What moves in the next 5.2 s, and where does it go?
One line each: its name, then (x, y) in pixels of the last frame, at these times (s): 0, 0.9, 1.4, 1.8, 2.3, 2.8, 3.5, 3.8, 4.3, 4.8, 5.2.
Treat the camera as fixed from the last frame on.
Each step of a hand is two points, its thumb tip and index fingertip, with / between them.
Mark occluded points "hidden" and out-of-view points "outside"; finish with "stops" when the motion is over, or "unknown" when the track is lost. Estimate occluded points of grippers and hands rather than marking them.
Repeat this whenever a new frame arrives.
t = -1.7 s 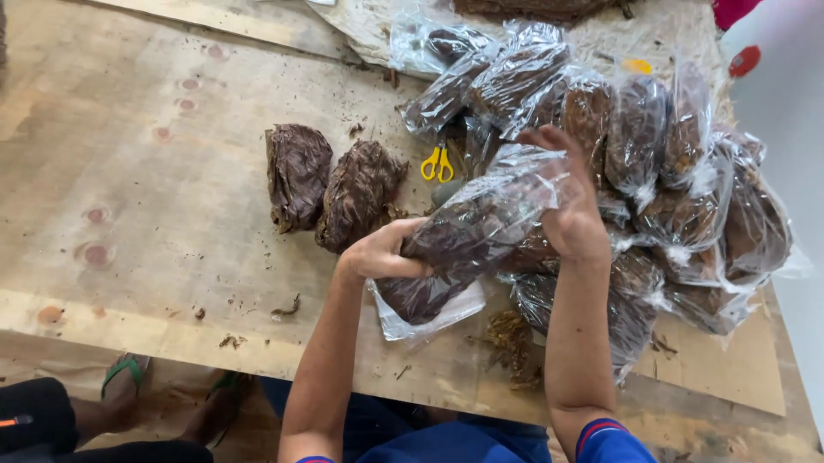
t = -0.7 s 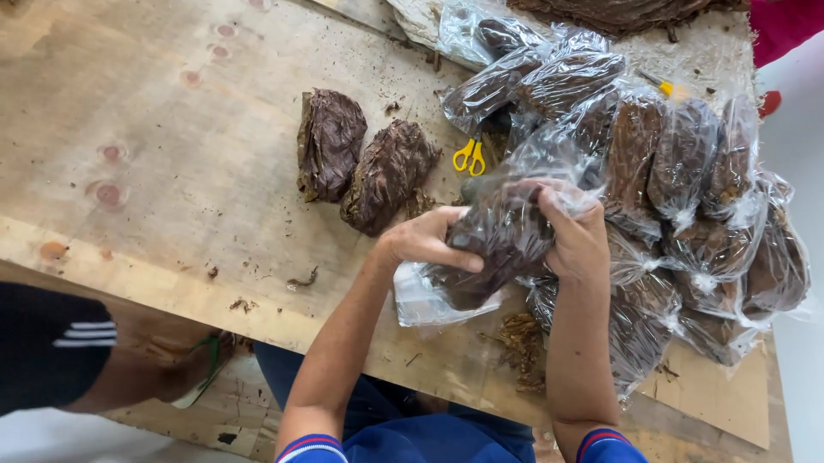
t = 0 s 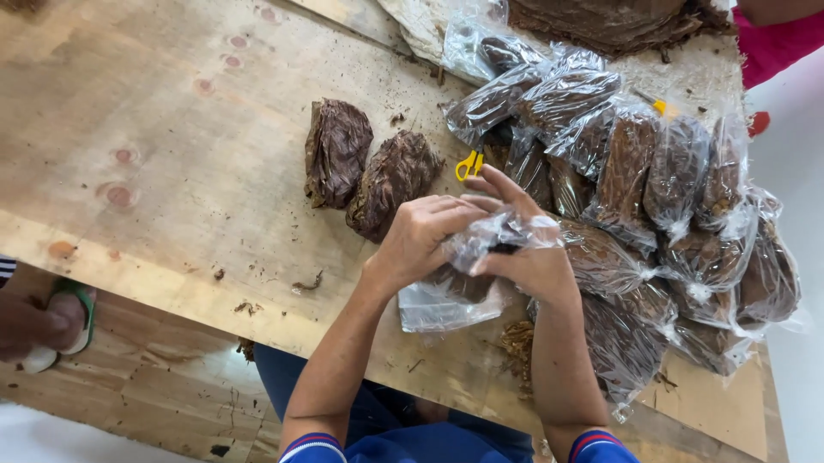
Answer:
tobacco bundle in clear plastic bag: (471, 266) (426, 305) (443, 271) (446, 276) (445, 275) (440, 278) (439, 281) (449, 266) (478, 243) (478, 282) (520, 301)
left hand: (486, 234)/(491, 225) (459, 205)/(468, 199) (491, 217)/(482, 153) (505, 228)/(488, 166) (495, 228)/(479, 171) (490, 231)/(477, 178) (493, 256)/(479, 183) (495, 260)/(464, 158) (451, 266)/(455, 249) (562, 258)/(555, 151) (554, 200)/(524, 203)
right hand: (463, 266)/(482, 168) (430, 238)/(422, 236) (463, 194)/(455, 192) (458, 197)/(453, 191) (455, 196)/(449, 191) (450, 202)/(445, 193) (454, 203)/(446, 196) (478, 191)/(470, 189) (535, 185)/(524, 199) (492, 218)/(477, 226) (490, 241)/(472, 269)

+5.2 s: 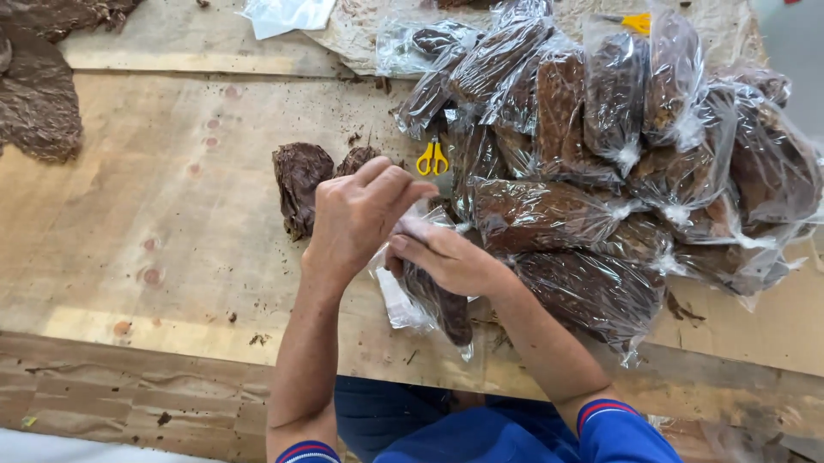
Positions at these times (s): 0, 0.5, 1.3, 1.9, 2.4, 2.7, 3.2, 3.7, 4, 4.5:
tobacco bundle in clear plastic bag: (435, 289) (442, 305) (446, 319) (455, 311) (385, 259) (315, 298) (417, 258) (414, 248) (373, 254) (361, 249)
left hand: (432, 188)/(409, 199) (339, 208)/(336, 213) (365, 249)/(337, 240) (349, 253)/(319, 262) (365, 267)/(377, 270) (431, 276)/(432, 283) (419, 212)/(429, 207) (418, 187)/(415, 177) (440, 206)/(432, 200) (416, 206)/(415, 202)
right hand: (393, 242)/(391, 270) (395, 254)/(391, 277) (383, 271)/(393, 286) (374, 270)/(388, 276) (384, 228)/(375, 218) (414, 294)/(404, 289) (432, 230)/(432, 217) (448, 188)/(441, 180) (445, 189)/(437, 182) (430, 197)/(424, 195)

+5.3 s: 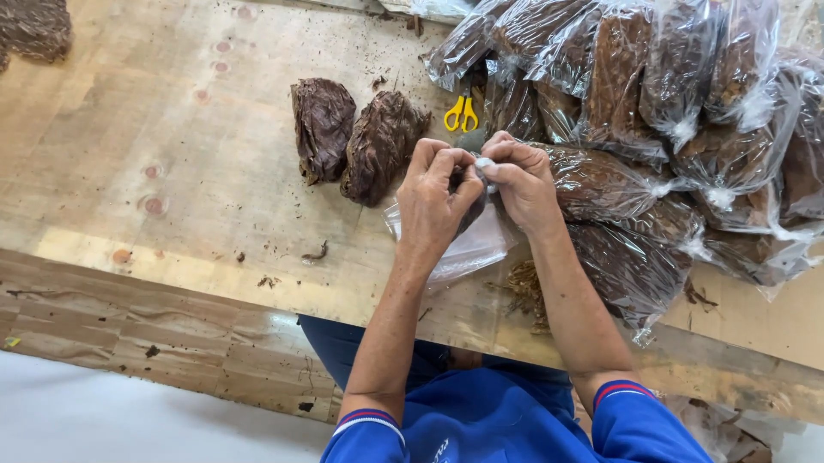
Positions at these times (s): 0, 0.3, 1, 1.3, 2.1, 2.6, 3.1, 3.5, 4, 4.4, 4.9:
tobacco bundle in clear plastic bag: (463, 206) (467, 207) (454, 190) (453, 193) (457, 205) (462, 222) (445, 213) (433, 185) outside hidden hidden
left hand: (472, 169)/(470, 162) (479, 170)/(477, 164) (466, 160)/(466, 148) (462, 159)/(459, 150) (455, 150)/(450, 143) (437, 147)/(433, 142) (437, 148)/(420, 132) (420, 132)/(410, 141) (401, 40)/(387, 40) (420, 86)/(424, 79) (417, 230)/(415, 213)
right hand: (481, 170)/(478, 163) (491, 175)/(486, 169) (470, 152)/(464, 148) (463, 157)/(457, 150) (458, 148)/(448, 134) (446, 166)/(439, 146) (422, 211)/(427, 186) (470, 163)/(438, 168) (445, 175)/(432, 181) (440, 189)/(435, 179) (436, 226)/(435, 213)

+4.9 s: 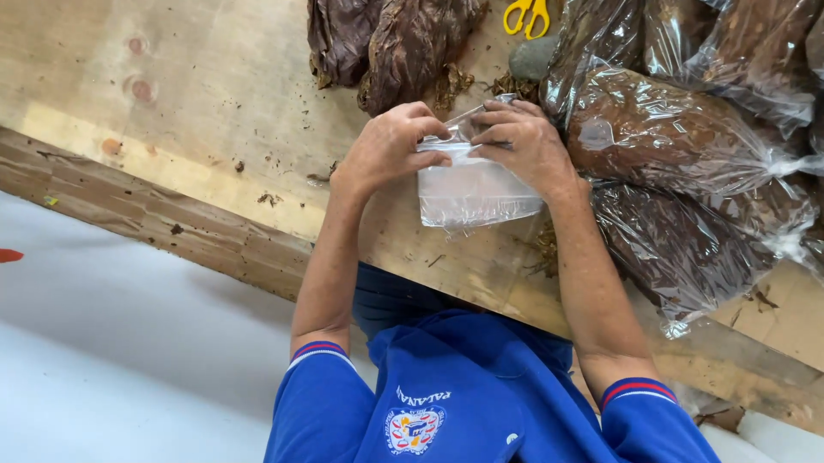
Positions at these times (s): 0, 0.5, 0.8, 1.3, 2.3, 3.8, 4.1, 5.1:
empty clear plastic bag: (471, 152) (482, 112) (469, 60) outside (571, 38) (456, 69) (454, 68) (807, 55)
left hand: (447, 161)/(448, 139) (473, 58)/(448, 78) outside/(418, 42) (478, 67)/(471, 27) (440, 106)/(438, 100) (450, 74)/(437, 59) (403, 44)/(389, 40) (506, 107)/(532, 24)
right hand: (470, 157)/(472, 140) (533, 52)/(512, 56) (501, 126)/outside outside outside (432, 75)/(449, 58) (503, 30)/(513, 33) outside

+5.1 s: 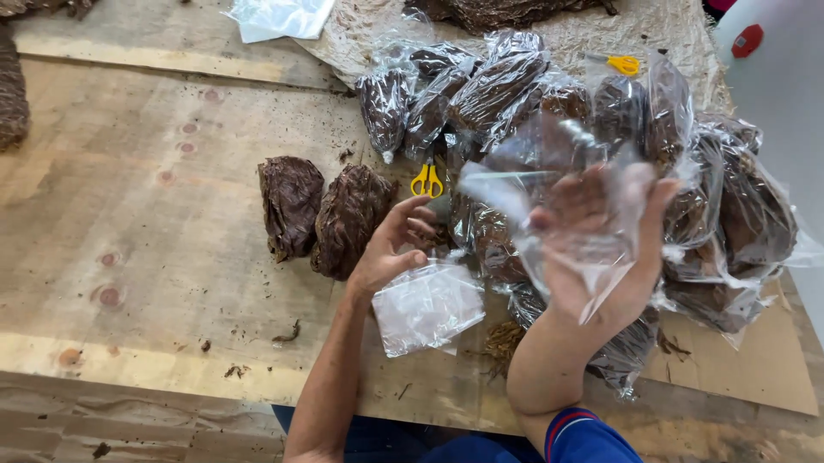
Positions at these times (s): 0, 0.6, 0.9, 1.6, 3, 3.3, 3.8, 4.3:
empty clear plastic bag: (560, 212) (518, 229) (477, 182) (447, 202) (437, 199) (422, 197) (411, 206) (406, 203)
left hand: (429, 256)/(431, 202) (393, 287)/(419, 225) (363, 220)/(360, 205) (329, 210)/(331, 193) (314, 200)/(322, 200) (304, 199)/(314, 201) (292, 200)/(304, 200) (280, 201)/(299, 208)
right hand: (673, 184)/(632, 204) (679, 180)/(650, 179) (582, 162)/(583, 159) (570, 155)/(561, 184) (518, 159)/(539, 176) (505, 167)/(515, 165) (512, 158)/(509, 178) (488, 168)/(511, 171)

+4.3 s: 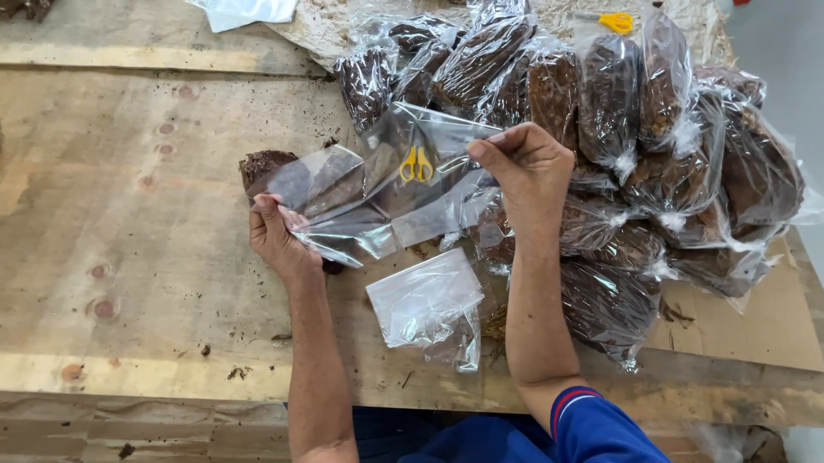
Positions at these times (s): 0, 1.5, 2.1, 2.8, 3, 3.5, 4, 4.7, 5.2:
empty clear plastic bag: (386, 190) (390, 192) (385, 172) (413, 170) (410, 162) (380, 181) (369, 190) (384, 160) (398, 165)
left hand: (258, 197)/(278, 203) (253, 200)/(285, 218) (274, 194)/(287, 205) (321, 194)/(315, 203) (322, 194)/(314, 200) (260, 196)/(266, 204) (239, 206)/(243, 211) (260, 199)/(244, 188) (354, 202)/(348, 195)
right hand: (465, 147)/(490, 148) (483, 131)/(498, 145) (474, 133)/(495, 133) (488, 124)/(507, 129) (486, 125)/(508, 133) (477, 133)/(488, 118) (476, 141)/(485, 129) (494, 129)/(511, 126) (354, 198)/(357, 195)

